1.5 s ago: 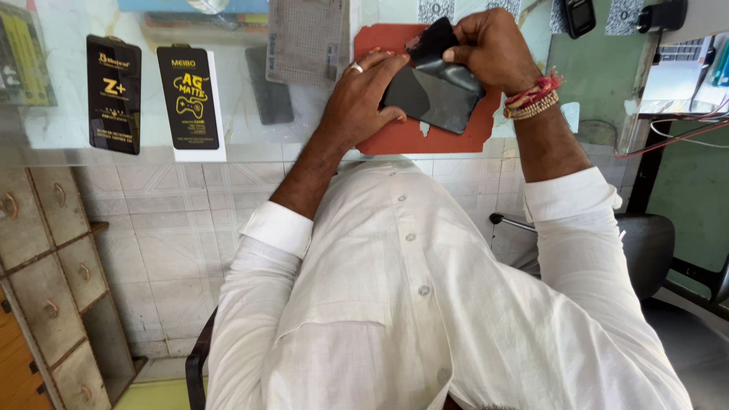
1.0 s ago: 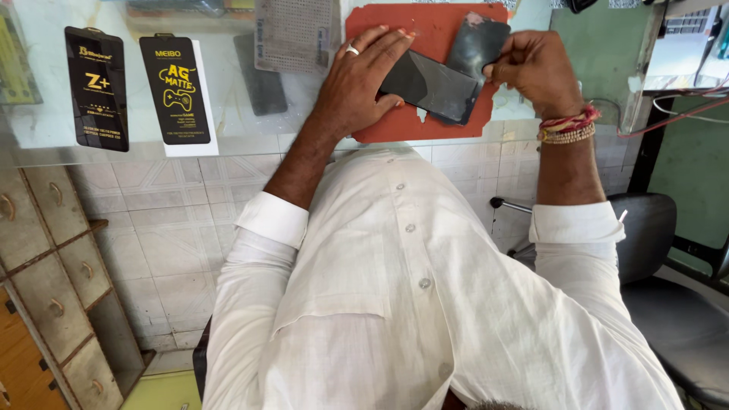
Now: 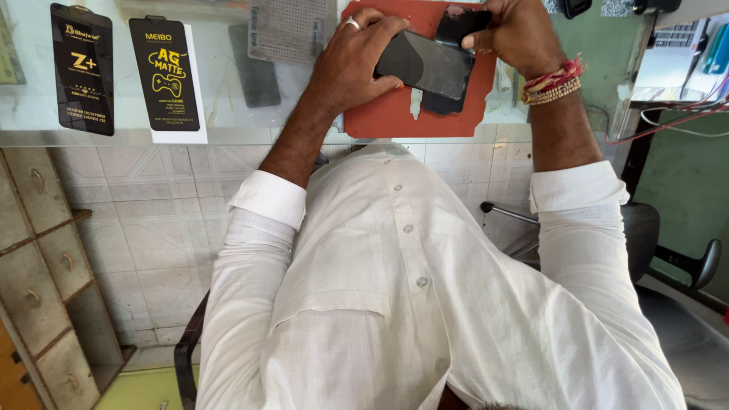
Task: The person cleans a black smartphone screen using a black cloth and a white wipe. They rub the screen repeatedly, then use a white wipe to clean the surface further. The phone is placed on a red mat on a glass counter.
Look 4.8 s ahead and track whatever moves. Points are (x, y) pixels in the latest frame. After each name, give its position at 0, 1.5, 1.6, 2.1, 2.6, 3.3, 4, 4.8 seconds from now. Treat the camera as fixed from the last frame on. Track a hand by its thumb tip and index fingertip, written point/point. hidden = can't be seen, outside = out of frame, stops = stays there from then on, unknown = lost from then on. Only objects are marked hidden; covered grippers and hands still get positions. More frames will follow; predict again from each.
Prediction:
cracked black screen protector: (458, 32) (433, 23) (433, 23) (433, 23) (429, 22) (434, 29) (437, 32) (440, 35)
left hand: (398, 86)/(402, 22) (397, 91)/(393, 14) (397, 91)/(394, 15) (394, 90)/(390, 8) (394, 84)/(383, 28) (389, 87)/(373, 30) (397, 85)/(373, 38) (411, 93)/(403, 16)
right hand: (463, 43)/(461, 17) (433, 23)/(448, 20) (431, 22)/(447, 18) (422, 14)/(443, 12) (415, 12)/(417, 0) (396, 18)/(395, 2) (375, 34)/(369, 27) (410, 1)/outside

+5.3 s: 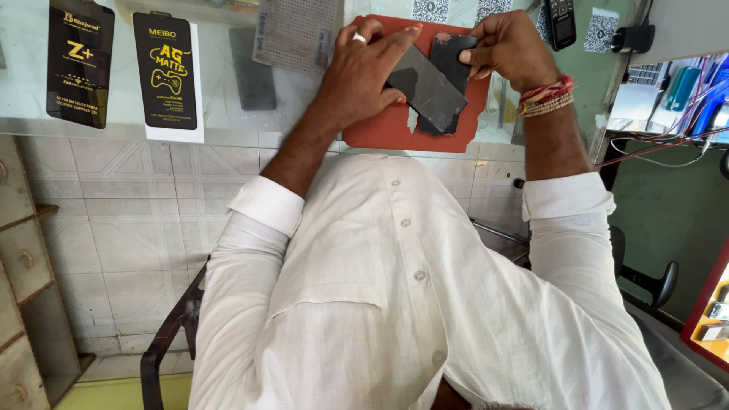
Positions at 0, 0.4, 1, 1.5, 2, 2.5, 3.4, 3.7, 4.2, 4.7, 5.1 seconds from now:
black smartphone: (425, 88) (424, 88) (424, 87) (423, 86) (422, 83) (424, 80) (426, 84) (422, 85) (417, 87) (414, 83) (409, 79)
cracked black screen protector: (451, 63) (445, 59) (443, 59) (439, 58) (438, 57) (445, 53) (438, 58) (433, 59) (448, 57) (432, 61) (420, 53)
left hand: (403, 102)/(414, 28) (401, 98)/(417, 28) (399, 99)/(411, 25) (398, 98)/(413, 23) (399, 95)/(408, 9) (398, 96)/(400, 5) (400, 99)/(396, 5) (394, 105)/outside (389, 96)/(420, 26) (393, 94)/(417, 22) (385, 92)/(406, 11)
right hand: (464, 54)/(468, 46) (450, 54)/(454, 46) (442, 48)/(447, 43) (440, 56)/(446, 50) (419, 37)/(427, 25) (402, 33)/(403, 17) (380, 42)/(378, 37) (393, 23)/(392, 13) (472, 49)/(472, 46) (446, 52)/(450, 50) (434, 44)/(438, 42)

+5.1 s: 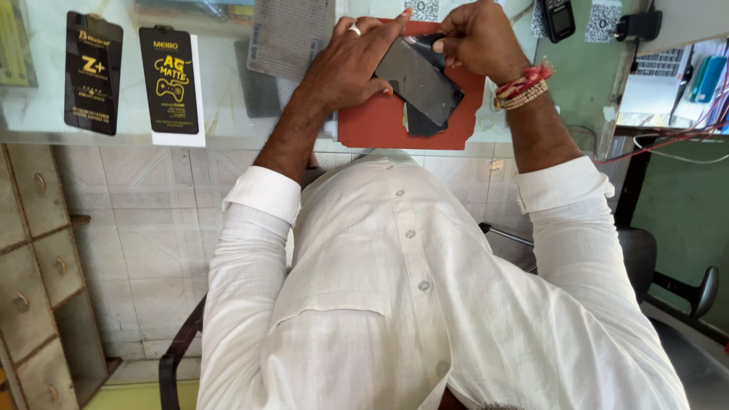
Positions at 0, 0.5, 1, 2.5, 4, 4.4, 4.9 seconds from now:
black smartphone: (419, 81) (413, 77) (410, 82) (431, 60) (483, 54) stops
cracked black screen protector: (428, 55) (421, 52) (423, 111) hidden (590, 85) stops
left hand: (392, 94)/(407, 13) (384, 91)/(391, 11) (384, 93)/(392, 18) (382, 87)/(386, 24) (335, 229)/(334, 226) (416, 175)/(421, 170) (484, 178)/(504, 144)
right hand: (439, 44)/(443, 42) (424, 40)/(427, 35) (413, 43)/(410, 36) unknown

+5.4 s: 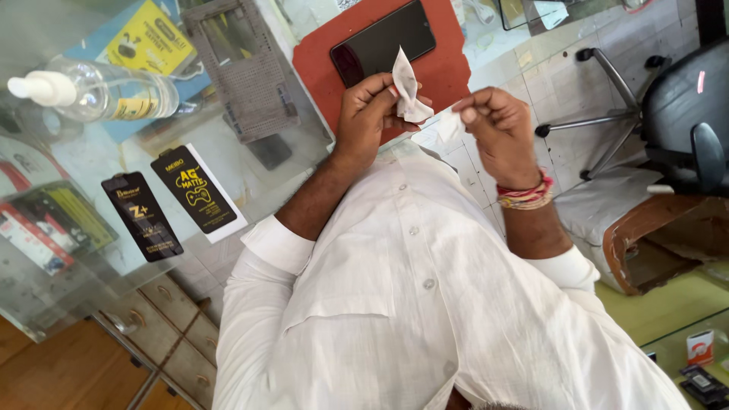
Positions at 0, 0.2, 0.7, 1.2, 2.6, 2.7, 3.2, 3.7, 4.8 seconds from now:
white cleaning wipe: (408, 93) (368, 99) (347, 103) (405, 116) (379, 49) (377, 46) (376, 58) (375, 68) (366, 78)
white tissue piece: (444, 129) (447, 148) hidden hidden hidden hidden hidden hidden hidden
left hand: (390, 86)/(414, 86) (351, 92)/(375, 82) (344, 99)/(355, 89) (405, 115)/(414, 103) (385, 55)/(364, 13) (384, 53)/(364, 10) (382, 58)/(350, 4) (367, 61)/(347, 25) (358, 76)/(354, 70)
right hand: (461, 115)/(456, 111) (451, 132)/(447, 132) (421, 73)/(424, 72) (416, 133)/(412, 100) (397, 69)/(396, 45) (388, 73)/(391, 49) (389, 70)/(389, 59) (390, 67)/(396, 62) (375, 71)/(366, 62)

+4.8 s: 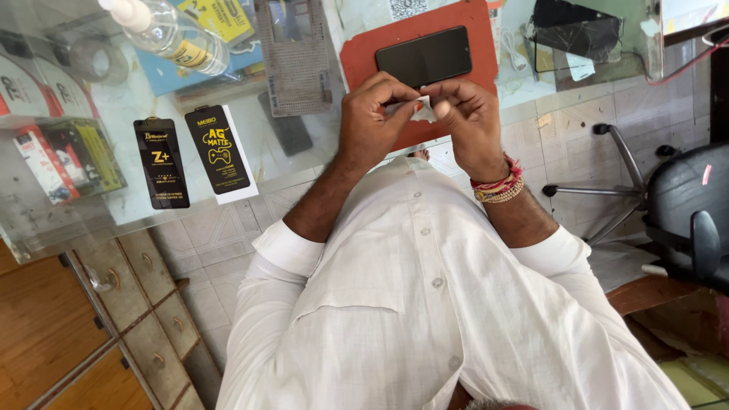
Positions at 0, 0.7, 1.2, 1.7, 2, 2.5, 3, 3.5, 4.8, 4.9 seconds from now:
white cleaning wipe: (423, 109) (293, 48) outside outside outside outside outside (471, 46) (419, 33) (413, 73)
left hand: (417, 106)/(415, 99) (227, 80)/(193, 67) (208, 11)/outside (231, 20)/outside (233, 22)/outside (228, 12)/outside (236, 24)/outside (314, 97)/(261, 75) (388, 74)/(382, 30) (388, 71)/(385, 27)
right hand: (433, 106)/(427, 95) (302, 44)/(302, 39) outside outside outside outside outside (448, 92)/(471, 57) (391, 120)/(409, 52) (389, 125)/(407, 55)

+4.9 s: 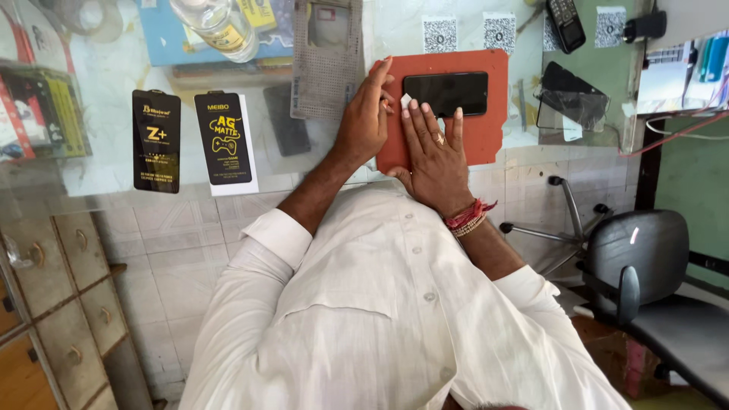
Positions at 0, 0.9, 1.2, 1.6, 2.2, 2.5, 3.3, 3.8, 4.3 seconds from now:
black smartphone: (445, 93) (437, 98) (432, 93) (442, 96) (434, 90) (430, 90) stops
white cleaning wipe: (408, 102) (439, 85) (476, 72) (427, 80) (489, 71) (486, 62) (490, 86) (491, 79) (485, 70)
left hand: (382, 94)/(388, 54) (402, 119)/(398, 59) (405, 124)/(395, 57) (406, 122)/(398, 57) (408, 121)/(401, 57) stops
right hand: (378, 148)/(404, 84) (405, 117)/(440, 67) (420, 110)/(456, 60) (405, 116)/(442, 68) (438, 119)/(471, 82) (448, 119)/(479, 82) (456, 117)/(488, 79) (457, 117)/(486, 81) (474, 105)/(483, 85)

